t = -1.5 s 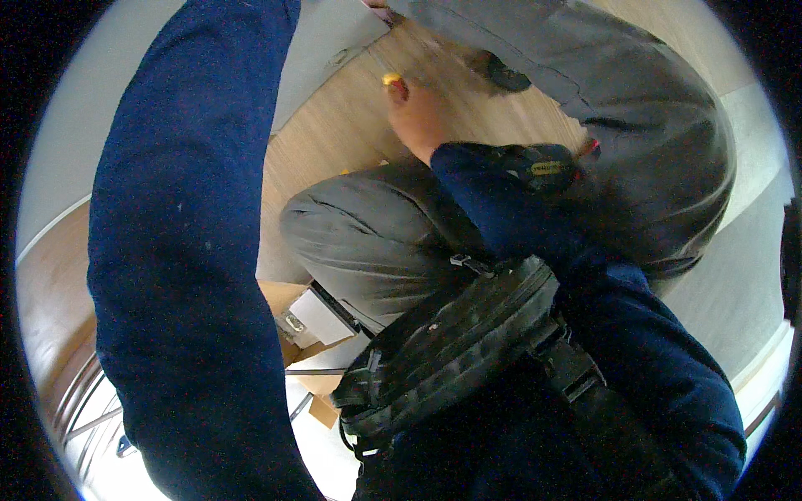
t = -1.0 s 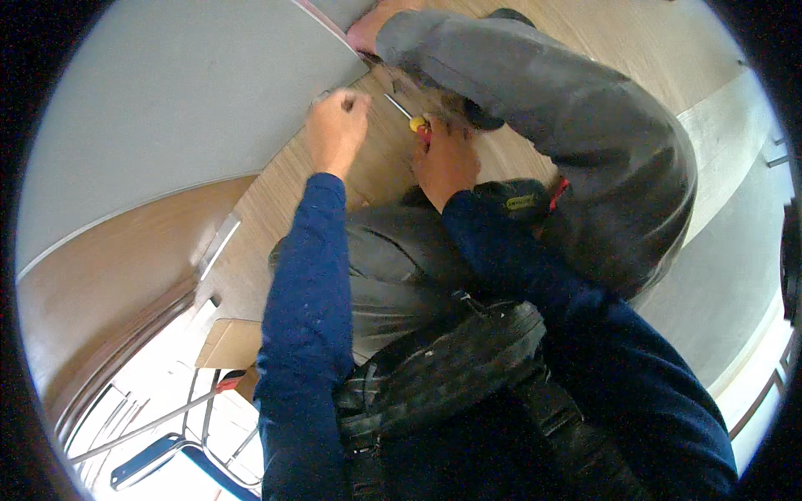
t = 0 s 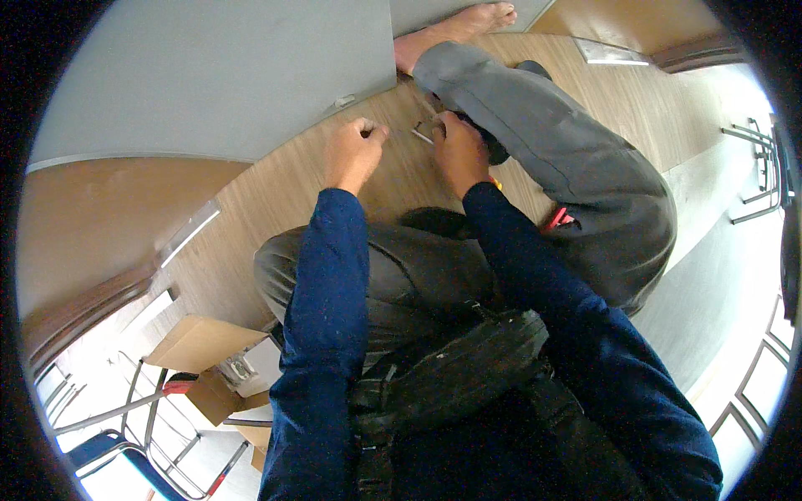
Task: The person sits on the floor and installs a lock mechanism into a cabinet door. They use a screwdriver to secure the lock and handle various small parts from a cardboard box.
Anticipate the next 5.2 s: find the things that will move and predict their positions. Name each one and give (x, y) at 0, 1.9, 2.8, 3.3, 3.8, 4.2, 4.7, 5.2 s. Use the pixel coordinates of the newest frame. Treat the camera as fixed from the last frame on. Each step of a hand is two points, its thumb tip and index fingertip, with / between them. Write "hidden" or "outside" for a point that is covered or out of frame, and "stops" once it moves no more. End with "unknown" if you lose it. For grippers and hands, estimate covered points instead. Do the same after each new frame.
claw hammer with red handle: hidden hidden hidden (394, 462) (394, 462) (394, 462) (401, 460) (250, 470)
left hand: (384, 129)/(377, 132) (396, 23)/(385, 9) (379, 363)/(371, 361) (358, 393)/(348, 394) (380, 424)/(368, 422) (387, 445)/(383, 443) (382, 466)/(384, 465) (232, 462)/(232, 451)
right hand: (439, 129)/(440, 119) (378, 104)/(383, 108) (384, 181)/(382, 170) (394, 142)/(388, 131) (458, 4)/outside (452, 22)/(444, 14) (482, 7)/outside (280, 427)/(243, 419)

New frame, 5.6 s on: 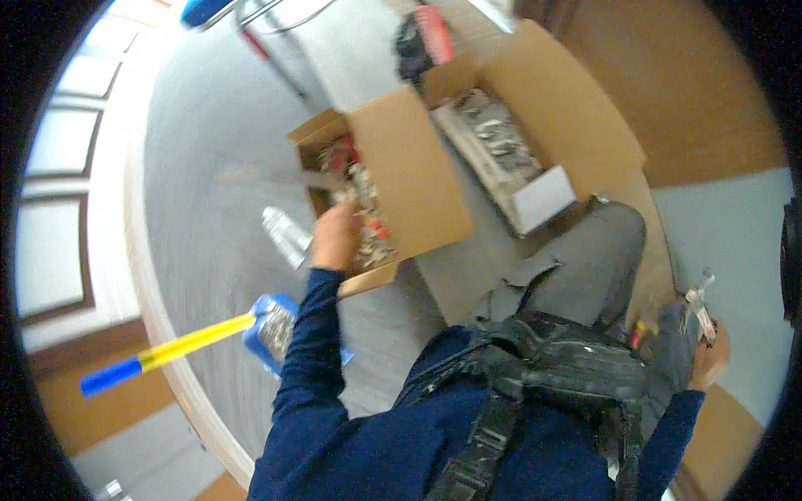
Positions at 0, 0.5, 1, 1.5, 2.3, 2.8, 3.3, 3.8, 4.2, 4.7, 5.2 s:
claw hammer with red handle: (706, 326) (688, 407) (687, 405) (687, 404) (688, 404) (686, 406) (680, 409) (680, 366) (674, 337) (680, 334) (673, 318)
clear plastic bag of lock parts: (499, 138) (499, 138) (510, 167) (493, 158) (521, 181) stops
long brass screw: hidden hidden hidden hidden hidden (466, 122) (516, 110) (665, 260) (656, 248) stops
left hand: (359, 217)/(356, 211) (471, 131)/(468, 121) (493, 184)/(494, 178) (481, 122)/(468, 99) (456, 119)/(453, 121) (458, 115)/(454, 115) (506, 115)/(508, 119) (664, 270)/(655, 272) (657, 251)/(651, 253) stops
right hand: (709, 330)/(718, 317) (688, 419)/(699, 412) (688, 414)/(697, 404) (687, 416)/(696, 404) (687, 414)/(696, 403) (686, 413)/(695, 402) (679, 409)/(688, 404) (674, 375)/(684, 371) (669, 343)/(676, 338) (671, 340)/(680, 334) (664, 322)/(672, 318)

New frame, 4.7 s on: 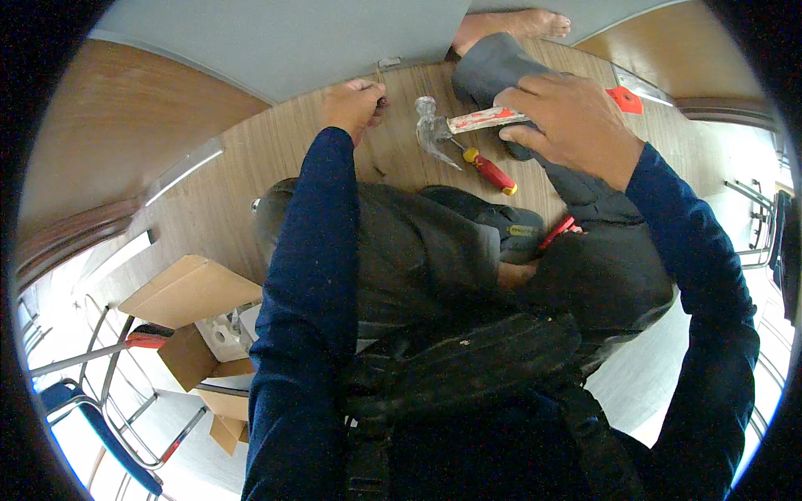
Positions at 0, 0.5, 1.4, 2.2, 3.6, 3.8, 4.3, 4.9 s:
claw hammer with red handle: (511, 115) (478, 116) (462, 105) (541, 90) (559, 43) (565, 38) stops
long brass screw: (378, 81) (374, 79) (379, 75) (255, 291) (341, 356) stops
paintbrush with orange handle: hidden hidden hidden hidden (282, 435) (282, 435) (282, 435) (270, 417)
left hand: (383, 85)/(385, 91) (378, 83)/(381, 90) (383, 78)/(389, 85) (268, 307)/(255, 300) (276, 429)/(282, 425) (264, 419)/(272, 413) (283, 444)/(289, 443) (293, 404)/(285, 394)
right hand: (519, 127)/(518, 103) (484, 126)/(482, 105) (463, 118)/(464, 97) (549, 92)/(540, 73) (569, 49)/(560, 27) (572, 46)/(566, 26) stops

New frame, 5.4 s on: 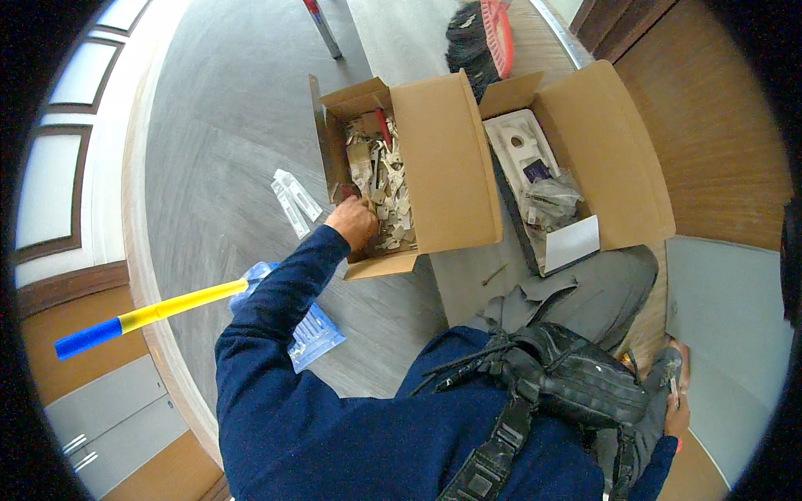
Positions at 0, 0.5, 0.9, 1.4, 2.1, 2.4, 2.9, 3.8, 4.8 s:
claw hammer with red handle: (674, 395) (674, 395) (674, 394) (674, 395) (665, 395) (660, 373) (660, 359) (663, 353) (665, 353)
small silver nail: hidden hidden hidden (396, 222) (570, 225) (674, 307) (658, 308) stops
left hand: (368, 226)/(369, 225) (370, 226)/(368, 227) (378, 232)/(372, 232) (390, 216)/(392, 215) (572, 214)/(571, 215) (673, 307)/(666, 307) (657, 308)/(652, 310) (663, 306)/(657, 307) (663, 309)/(660, 308)
right hand: (674, 396)/(679, 395) (674, 397)/(679, 394) (674, 397)/(678, 396) (672, 398)/(680, 393) (662, 391)/(666, 390) (656, 379)/(664, 376) (658, 361)/(664, 361) (659, 354)/(666, 351) (663, 356)/(667, 360)

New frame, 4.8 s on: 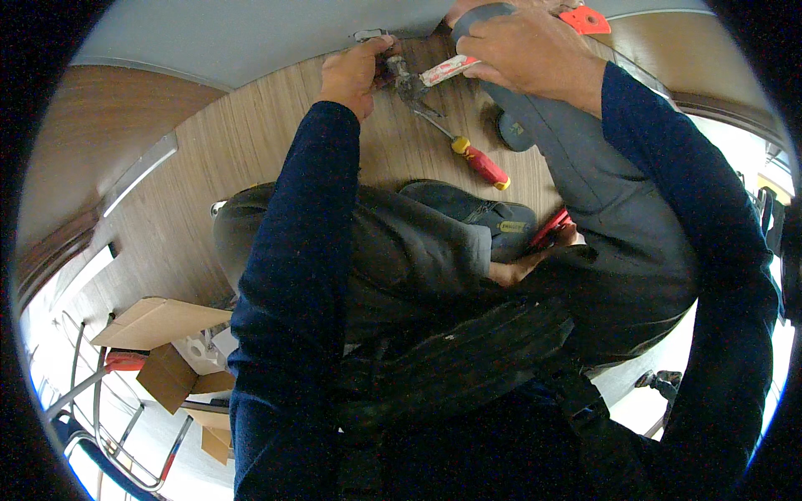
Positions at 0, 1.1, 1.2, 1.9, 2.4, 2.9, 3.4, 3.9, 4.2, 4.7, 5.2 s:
claw hammer with red handle: (472, 59) (471, 59) (470, 54) (472, 54) (462, 61) (464, 61) (468, 60) (472, 51) (466, 56) (483, 86) (477, 80)
small silver nail: (390, 43) hidden hidden hidden hidden hidden hidden hidden hidden hidden (349, 46)
left hand: (388, 40)/(389, 41) (389, 37)/(392, 40) (389, 37)/(391, 40) (394, 55)/(386, 36) (386, 36)/(389, 38) (390, 37)/(389, 40) (381, 31)/(392, 35) (385, 47)/(390, 29) (385, 59)/(391, 38) (401, 72)/(400, 73) (345, 48)/(351, 53)
right hand: (477, 67)/(492, 51) (478, 66)/(492, 51) (480, 63)/(494, 48) (477, 60)/(489, 43) (483, 65)/(498, 49) (478, 64)/(493, 49) (469, 64)/(470, 44) (480, 63)/(471, 44) (467, 63)/(463, 44) (491, 95)/(490, 75) (485, 92)/(488, 74)

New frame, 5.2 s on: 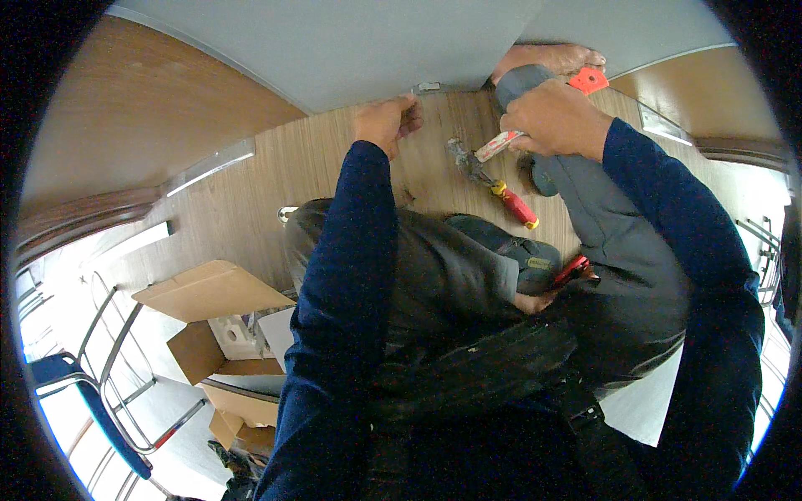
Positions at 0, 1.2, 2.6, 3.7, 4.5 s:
claw hammer with red handle: (514, 133) (492, 119) (514, 130) (527, 122) (513, 126)
left hand: (410, 96)/(414, 101) (417, 115)/(419, 108) (428, 104)/(431, 105) (432, 117)/(425, 116) (425, 109)/(425, 109)
right hand: (519, 144)/(522, 128) (484, 126)/(486, 112) (512, 136)/(511, 119) (525, 121)/(522, 108) (519, 131)/(516, 120)

